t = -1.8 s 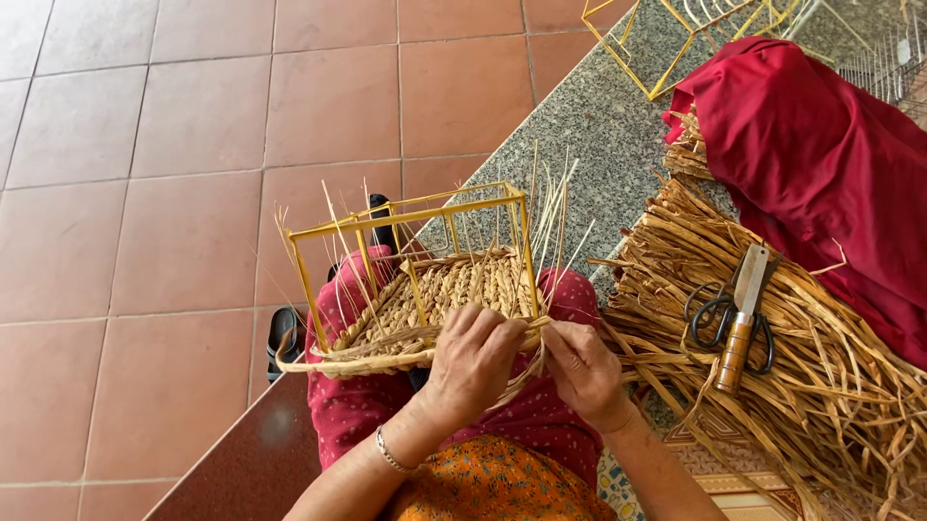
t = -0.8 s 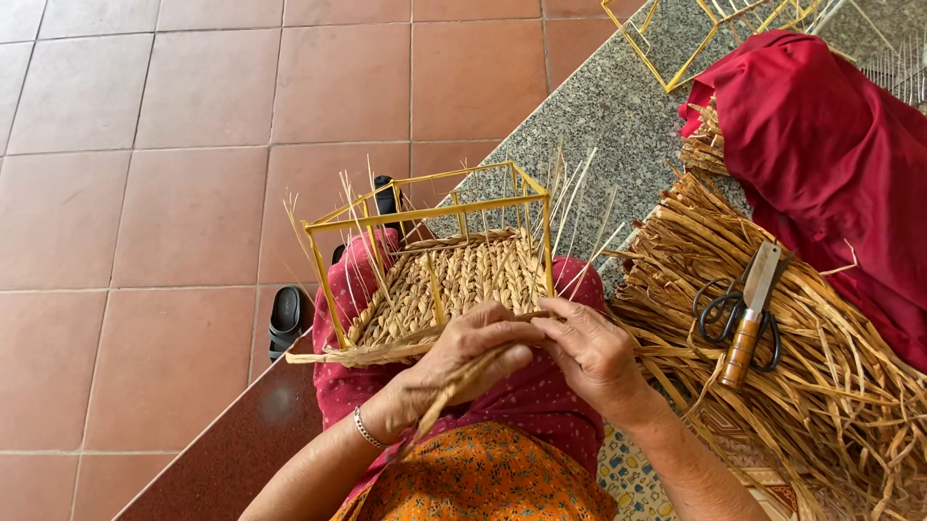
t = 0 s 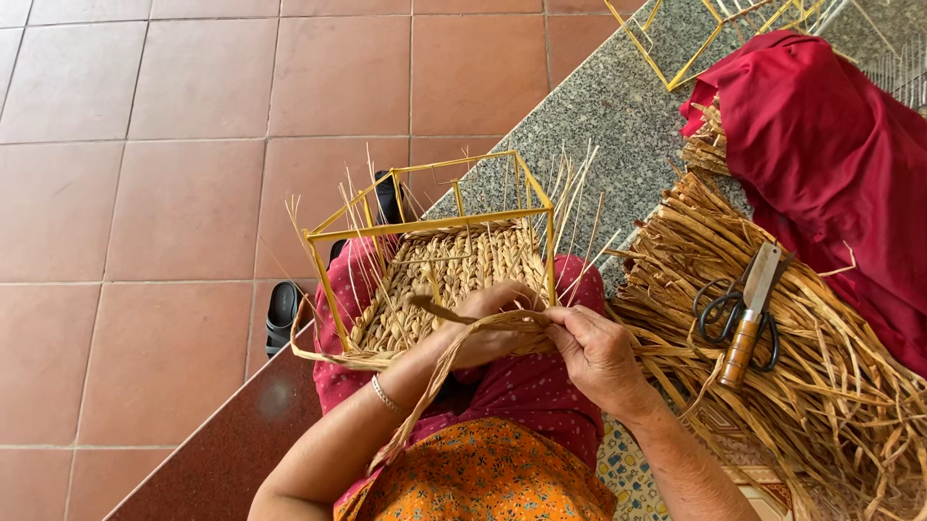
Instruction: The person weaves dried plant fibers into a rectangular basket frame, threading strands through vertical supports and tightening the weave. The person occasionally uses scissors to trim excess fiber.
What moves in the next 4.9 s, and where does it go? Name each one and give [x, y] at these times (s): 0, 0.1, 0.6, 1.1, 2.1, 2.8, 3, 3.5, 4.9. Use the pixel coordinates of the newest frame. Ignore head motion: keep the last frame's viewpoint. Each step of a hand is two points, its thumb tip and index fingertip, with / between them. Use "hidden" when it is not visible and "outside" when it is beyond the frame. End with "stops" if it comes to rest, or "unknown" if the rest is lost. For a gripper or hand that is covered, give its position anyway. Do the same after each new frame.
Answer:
yellow wire basket frame with woven base: [442, 268] [445, 264] [454, 266] [455, 263] [464, 263] [468, 269] [460, 267] [464, 270] [450, 270]
long dried plant fiber strand: [362, 360] [362, 375] [496, 331] [481, 367] [443, 320] [448, 329] [447, 320] [443, 327] [471, 383]
left hand: [540, 335]/[535, 312] [525, 320]/[518, 322] [515, 367]/[533, 337] [439, 377]/[453, 366] [398, 324]/[376, 329] [389, 332]/[361, 344] [381, 324]/[367, 335] [369, 353]/[371, 340] [557, 287]/[554, 286]
right hand: [546, 328]/[542, 312] [548, 325]/[543, 313] [537, 339]/[534, 333] [528, 321]/[540, 326] [562, 337]/[578, 298] [573, 340]/[580, 331] [574, 339]/[577, 322] [577, 326]/[582, 317] [553, 316]/[555, 310]

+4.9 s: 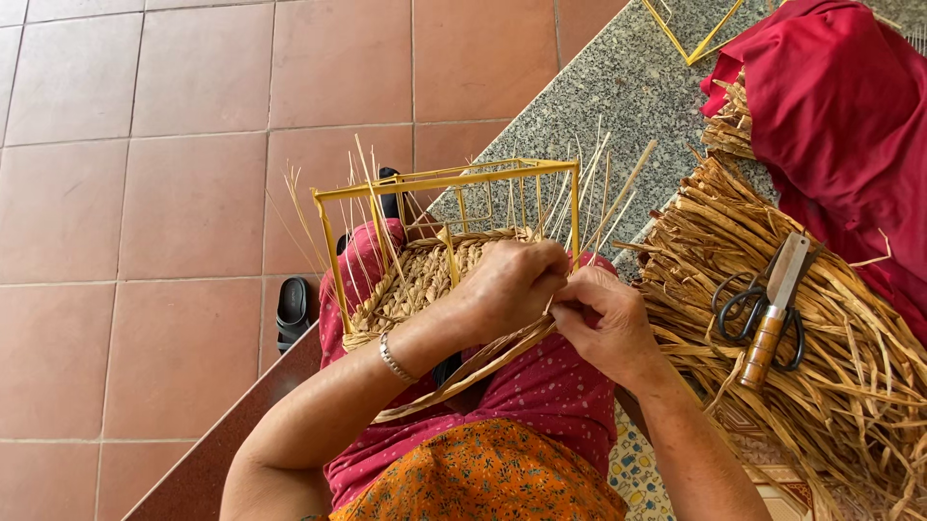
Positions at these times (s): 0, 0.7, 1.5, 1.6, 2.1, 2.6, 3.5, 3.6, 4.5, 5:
long dried plant fiber strand: [471, 373] [512, 334] [495, 340] [344, 405] [397, 264] [381, 276] [383, 342] [384, 340] [398, 250] [364, 256]
left hand: [560, 276]/[557, 274] [474, 330]/[485, 313] [459, 366]/[477, 338] [454, 369]/[465, 343] [497, 344]/[520, 327] [532, 291]/[530, 293] [484, 355]/[470, 305] [490, 359]/[489, 338] [516, 340]/[511, 344] [513, 347]/[497, 291]
right hand: [556, 305]/[558, 299] [549, 287]/[552, 287] [545, 296]/[532, 290] [546, 312]/[532, 294] [537, 321]/[538, 302] [546, 326]/[541, 305] [536, 329]/[531, 312] [534, 321]/[526, 309] [539, 316]/[539, 301] [520, 347]/[524, 319]

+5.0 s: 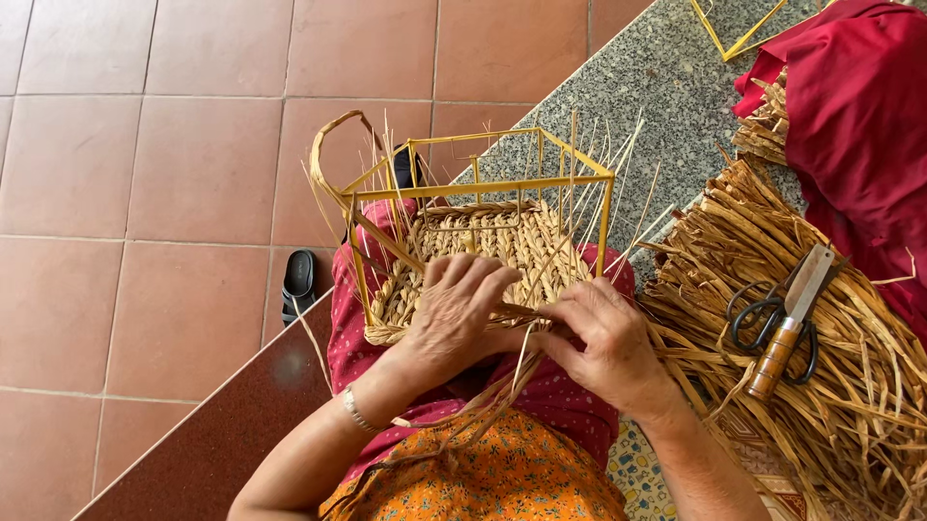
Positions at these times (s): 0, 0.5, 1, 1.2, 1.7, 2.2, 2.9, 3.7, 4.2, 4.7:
long dried plant fiber strand: [384, 239] [379, 245] [455, 351] [421, 346] [394, 354] [441, 349] [345, 359] [363, 361] [360, 361] [353, 365]
left hand: [530, 341]/[518, 283] [491, 329]/[493, 311] [444, 362]/[420, 374] [395, 365]/[373, 362] [500, 422]/[480, 372] [425, 310]/[422, 296] [512, 310]/[516, 308] [519, 328]/[501, 313] [480, 345]/[473, 306] [444, 373]/[450, 358]
right hand: [536, 341]/[543, 313] [536, 317]/[539, 310] [541, 305]/[550, 312] [538, 305]/[555, 291] [546, 306]/[536, 309] [530, 324]/[529, 309] [538, 315]/[530, 301] [531, 306]/[533, 295] [528, 343]/[521, 327] [511, 299]/[534, 313]

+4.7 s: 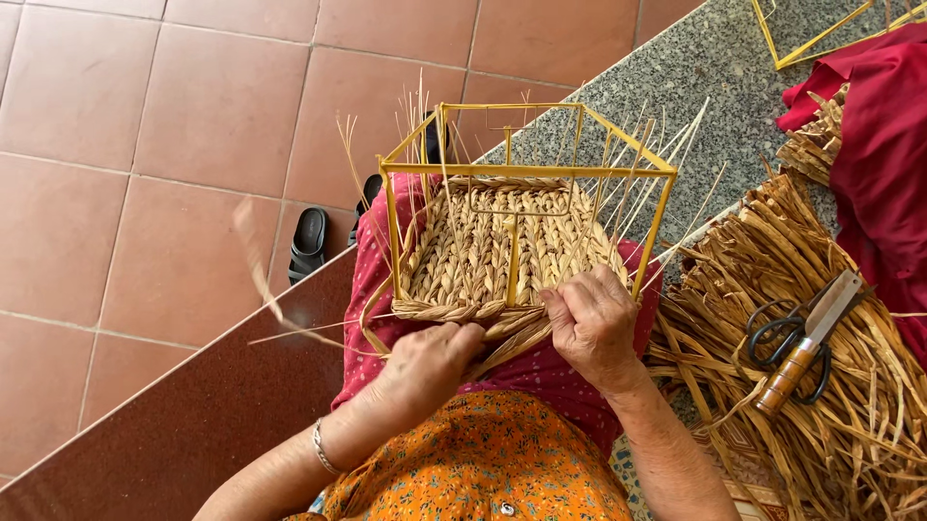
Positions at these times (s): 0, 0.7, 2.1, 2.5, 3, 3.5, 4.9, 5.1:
yellow wire basket frame with woven base: [519, 224] [526, 221] [518, 218] [526, 217] [522, 215] [512, 221] [512, 249] [522, 244]
long dried plant fiber strand: [374, 336] [437, 349] [469, 279] [464, 255] [447, 111] [456, 149] [560, 244] [581, 247]
left hand: [461, 354]/[468, 340] [233, 355]/[199, 295] [444, 280]/[431, 275] [453, 255]/[429, 248] [507, 236]/[511, 225] [514, 251]/[532, 222] [464, 326]/[447, 322] [449, 290]/[442, 316]
right hand: [541, 288]/[562, 305] [556, 268]/[573, 273] [545, 242]/[573, 214] [523, 278]/[523, 254] [544, 243]/[563, 221] [514, 280]/[508, 276] [574, 293]/[572, 282] [640, 305]/[662, 289]

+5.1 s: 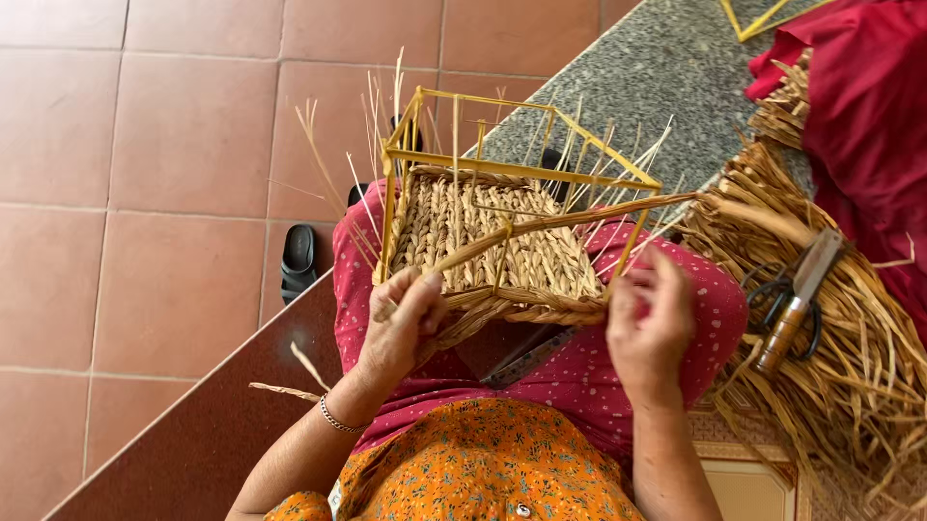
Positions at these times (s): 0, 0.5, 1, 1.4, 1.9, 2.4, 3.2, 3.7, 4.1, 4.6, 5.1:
yellow wire basket frame with woven base: [501, 224] [519, 253] [513, 233] [503, 233] [512, 232] [519, 228] [519, 229] [516, 227] [515, 228] [518, 224] [533, 227]
long dried plant fiber strand: [558, 221] [474, 251] [411, 300] [403, 300] [365, 332] [403, 317] [374, 353] [377, 336] [433, 343] [340, 344] [371, 362]
left hand: [434, 276]/[428, 302] [408, 292]/[403, 299] [276, 275]/[330, 296] [278, 271]/[333, 293] [277, 297]/[334, 325] [428, 403]/[421, 366] [452, 352]/[463, 306] [459, 307]/[457, 293] [453, 302]/[468, 304] [466, 327]/[454, 289] [467, 309]/[464, 305]
right hand: [620, 273]/[639, 255] [637, 277]/[634, 272] [542, 340]/[557, 280] [540, 327]/[534, 291] [501, 335]/[486, 286] [508, 314]/[492, 292] [498, 295]/[494, 280] [502, 304]/[499, 295] [497, 310]/[490, 295] [484, 323]/[483, 300] [507, 300]/[513, 306]

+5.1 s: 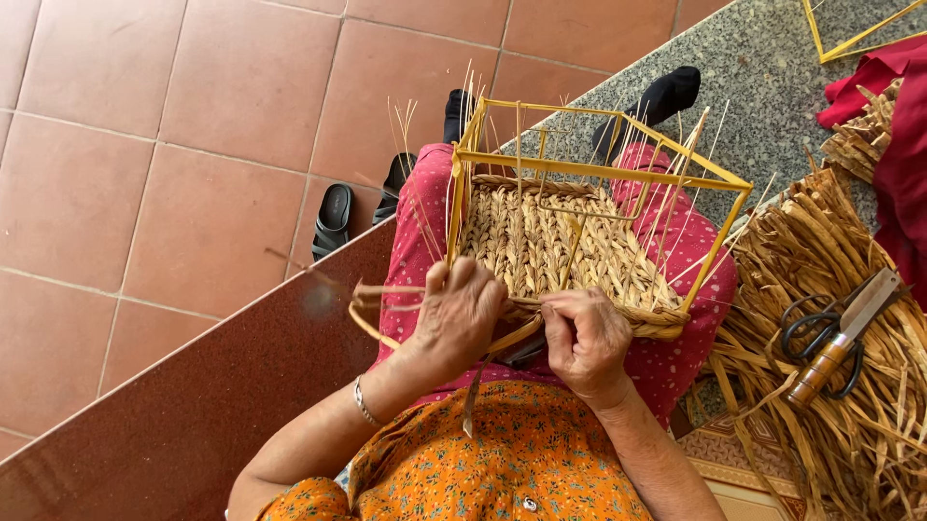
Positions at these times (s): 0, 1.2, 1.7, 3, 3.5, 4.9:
yellow wire basket frame with woven base: [582, 229] [586, 239] [594, 232] [586, 222] [568, 213] [568, 207]
long dried plant fiber strand: [398, 344] [497, 343] [492, 332] [308, 345] [471, 317] [435, 299]
left hand: [500, 303]/[498, 299] [505, 285]/[504, 282] [495, 279]/[497, 278] [115, 274]/[147, 267] [481, 277]/[484, 263] [374, 324]/[387, 301]
right hand: [545, 300]/[551, 308] [567, 313]/[588, 278] [667, 329]/[683, 324] [584, 305]/[594, 287] [529, 288]/[538, 283] [527, 304]/[521, 264]

